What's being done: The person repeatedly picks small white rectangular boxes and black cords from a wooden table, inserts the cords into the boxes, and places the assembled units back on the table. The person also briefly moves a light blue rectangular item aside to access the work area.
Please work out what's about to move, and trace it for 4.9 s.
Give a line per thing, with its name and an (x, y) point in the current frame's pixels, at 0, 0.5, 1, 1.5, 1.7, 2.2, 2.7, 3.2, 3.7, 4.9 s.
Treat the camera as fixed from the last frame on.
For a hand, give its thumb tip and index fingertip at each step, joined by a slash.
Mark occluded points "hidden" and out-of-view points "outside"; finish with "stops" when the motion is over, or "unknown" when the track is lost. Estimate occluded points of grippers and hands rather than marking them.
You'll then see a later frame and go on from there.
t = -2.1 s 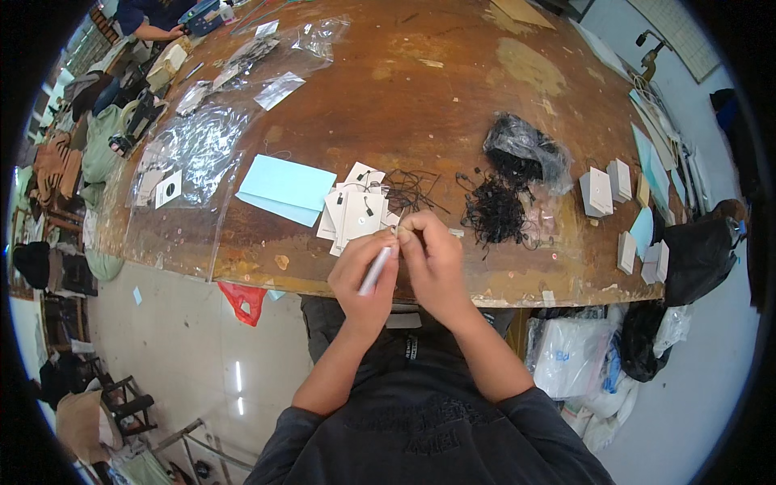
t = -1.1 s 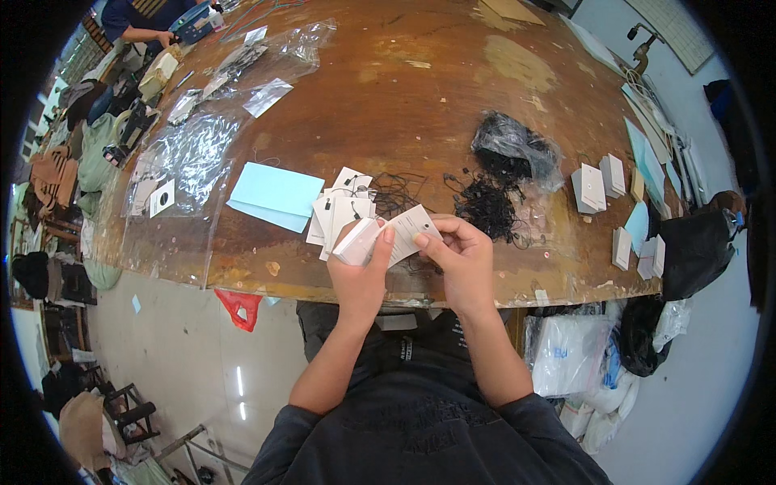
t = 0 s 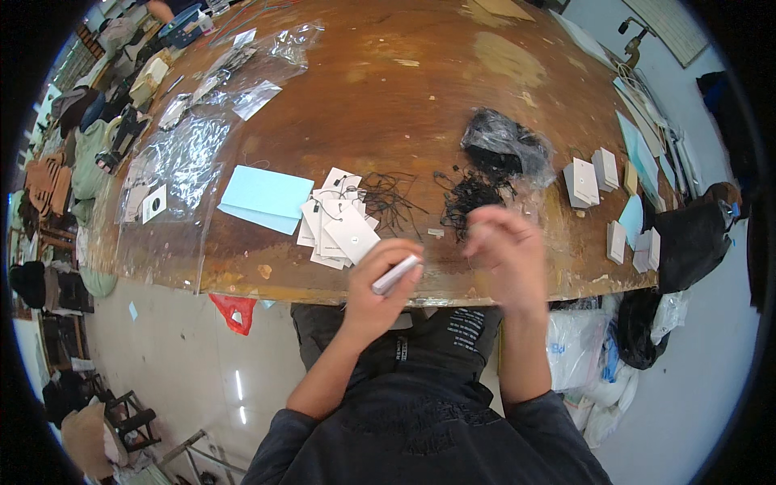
stack of white tags: (395, 274) (388, 286) (370, 279) (337, 263) (330, 258) (348, 259) (326, 264) (345, 281) (285, 216) (383, 243)
white hang tag: hidden hidden hidden hidden hidden (362, 267) (347, 252) (345, 248) (325, 226) (325, 226)
black cord: (467, 236) (435, 252) (373, 233) (384, 258) (405, 230) (379, 238) (368, 231) (359, 232) (375, 194) hidden
left hand: (419, 267)/(416, 255) (411, 288)/(415, 279) (373, 264)/(388, 248) (326, 244)/(342, 223) (326, 237)/(339, 221) (359, 249)/(363, 240) (351, 249)/(343, 239) (360, 256)/(352, 243) (315, 207)/(307, 201) (383, 222)/(388, 207)
right hand: (476, 225)/(470, 215) (496, 184)/(498, 171) (390, 237)/(385, 229) (398, 254)/(397, 247) (469, 221)/(460, 232) (391, 236)/(385, 231) (374, 234)/(378, 230) (366, 234)/(369, 232) (457, 164)/(464, 158) (542, 205)/(541, 222)

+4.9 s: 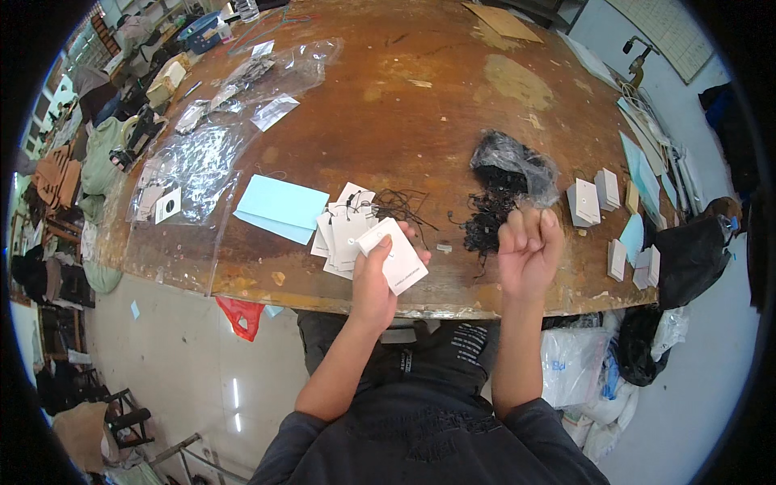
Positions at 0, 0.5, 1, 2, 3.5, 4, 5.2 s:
stack of white tags: (394, 256) (353, 263) (353, 270) (329, 234) (367, 259) (360, 245) (385, 280)
white hang tag: hidden (386, 252) (381, 247) (372, 261) stops
white hang tag: hidden hidden hidden hidden hidden (368, 250) (365, 234)
black cord: (467, 240) (401, 244) (386, 247) (395, 222) hidden hidden hidden
black cord: hidden hidden hidden (454, 207) (410, 245) (384, 248) (391, 237)
left hand: (396, 236)/(400, 223) (380, 252)/(374, 243) (376, 255)/(371, 246) (349, 232)/(335, 217) (353, 238)/(376, 226) (341, 252)/(361, 222) (380, 267)/(389, 250)
right hand: (545, 223)/(544, 239) (405, 247)/(408, 245) (390, 252)/(394, 251) (451, 220)/(456, 216) (442, 253)/(456, 265) (381, 260)/(387, 241) (397, 245)/(393, 245)

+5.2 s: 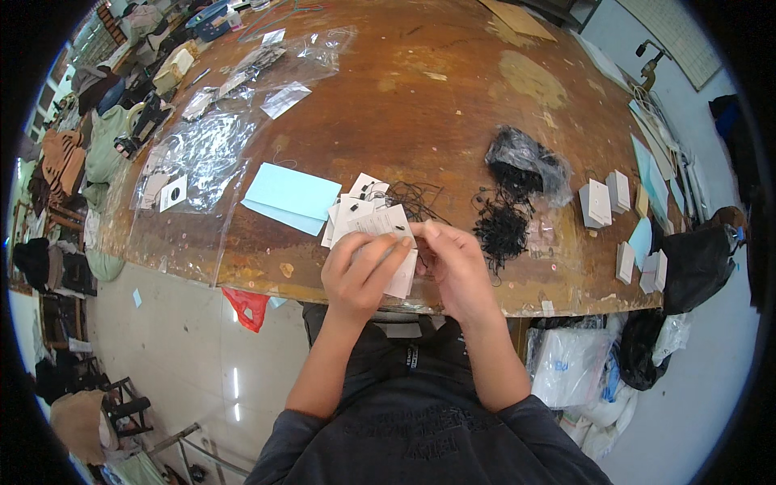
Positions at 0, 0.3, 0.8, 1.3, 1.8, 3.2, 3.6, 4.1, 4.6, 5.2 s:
stack of white tags: (398, 274) (350, 228) (326, 232) (386, 245) (385, 239) (372, 276) (410, 282) (309, 216) (419, 254) (337, 233)
white hang tag: (383, 227) (385, 226) (364, 230) (364, 230) (364, 230) (364, 230) (364, 230) hidden hidden hidden
white hang tag: hidden hidden hidden hidden hidden (404, 231) (402, 232) (359, 233) (359, 233) hidden
black cord: (405, 230) (417, 212) hidden hidden hidden hidden hidden hidden hidden hidden
black cord: hidden (488, 184) (510, 183) (426, 223) (458, 233) (402, 238) (421, 238) (402, 205) hidden hidden
black cord: hidden hidden hidden hidden hidden hidden hidden (465, 226) (446, 238) (466, 239)
left hand: (393, 261)/(403, 244) (371, 226)/(363, 211) (348, 219)/(341, 209) (381, 221)/(388, 212) (382, 221)/(391, 207) (399, 253)/(388, 245) (406, 265)/(417, 256) (335, 204)/(319, 195) (442, 241)/(444, 237) (364, 212)/(364, 210)
right hand: (412, 239)/(408, 239) (490, 172)/(497, 176) (518, 170)/(519, 161) (435, 230)/(438, 207) (529, 221)/(528, 230) (404, 237)/(407, 237) (423, 229)/(419, 236) (473, 236)/(472, 226) (451, 240)/(456, 223) (467, 245)/(468, 238)

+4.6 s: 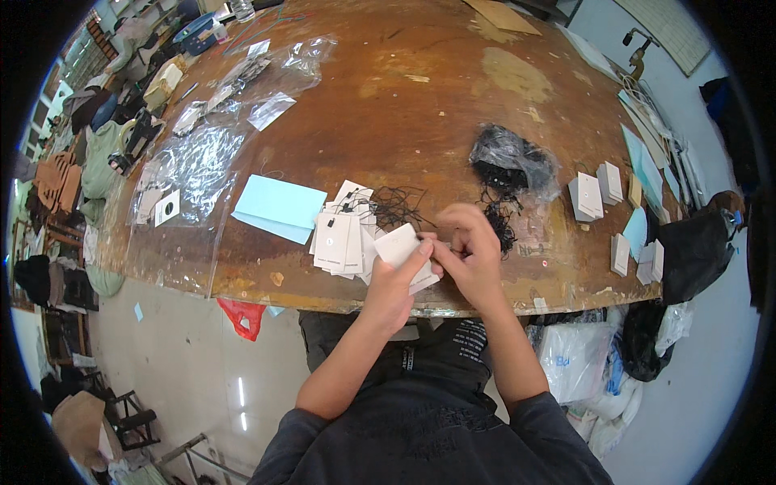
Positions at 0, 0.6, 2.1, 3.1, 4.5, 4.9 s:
stack of white tags: (405, 257) (322, 241) (350, 258) (343, 264) (326, 244) (351, 248)
white hang tag: hidden hidden (373, 240) (379, 246) (360, 248) hidden
black cord: (432, 240) (454, 240) (387, 248) (394, 236) (394, 216) hidden
black cord: hidden hidden hidden hidden (516, 212) (549, 182)
left hand: (427, 243)/(429, 239) (347, 218)/(347, 216) (367, 249)/(360, 229) (365, 245)/(361, 237) (354, 233)/(348, 227) (376, 239)/(374, 232)
right hand: (437, 241)/(440, 224) (455, 245)/(456, 238) (390, 251)/(394, 246) (392, 244)/(396, 240) (518, 220)/(519, 212) (553, 165)/(555, 157)

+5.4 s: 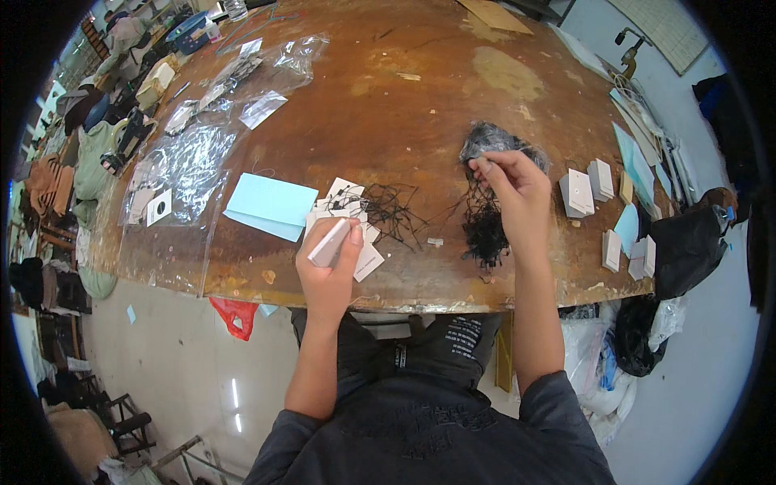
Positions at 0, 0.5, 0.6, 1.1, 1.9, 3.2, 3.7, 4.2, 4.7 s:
stack of white tags: (330, 242) (337, 248) (339, 251) (330, 258) (339, 264) (277, 229) (296, 243) (309, 250) (317, 255)
white hang tag: hidden hidden hidden hidden (374, 237) (321, 230) stops
black cord: (474, 176) (460, 182) (467, 188) (386, 259) (376, 242) (371, 208) hidden hidden hidden
black cord: hidden hidden hidden hidden hidden (422, 193) (455, 184) (438, 187) (428, 182)
left hand: (356, 233)/(357, 229) (336, 235)/(353, 220) (338, 239)/(355, 222) (315, 239)/(346, 224) (366, 248)/(361, 238) (298, 216)/(289, 210) (319, 229)/(314, 225) (334, 236)/(329, 232) (341, 241)/(336, 235)
right hand: (478, 171)/(474, 165) (477, 171)/(472, 176) (498, 170)/(490, 176) (406, 254)/(399, 251) (382, 246)/(387, 243) (432, 199)/(430, 185) (464, 175)/(463, 170) (452, 179)/(448, 166) (439, 182)/(434, 179)

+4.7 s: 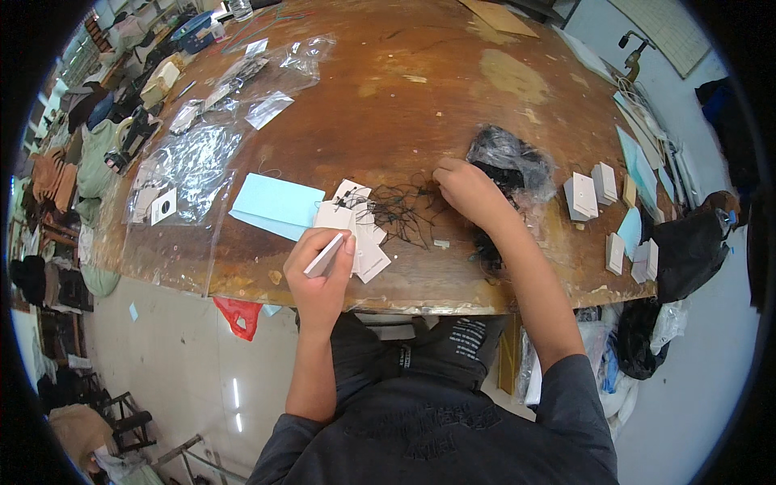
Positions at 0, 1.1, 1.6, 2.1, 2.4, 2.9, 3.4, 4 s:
stack of white tags: (324, 256) (383, 283) (371, 275) (359, 260) (346, 267) (359, 282) (308, 223) (333, 259)
white hang tag: hidden hidden hidden hidden (366, 249) (378, 243) (338, 230) (338, 230)
black cord: (434, 184) (408, 274) (426, 264) (383, 255) (378, 259) (381, 250) (384, 217) hidden
left hand: (348, 242)/(343, 236) (404, 277)/(406, 267) (362, 258)/(385, 248) (369, 253)/(368, 241) (363, 253)/(358, 242) (377, 265)/(371, 255) (323, 219)/(318, 209) (339, 249)/(337, 238)
right hand: (445, 185)/(440, 181) (412, 280)/(396, 259) (486, 243)/(485, 218) (387, 262)/(390, 257) (383, 262)/(388, 258) (384, 254)/(390, 250) (455, 217)/(455, 208) (496, 182)/(495, 173)

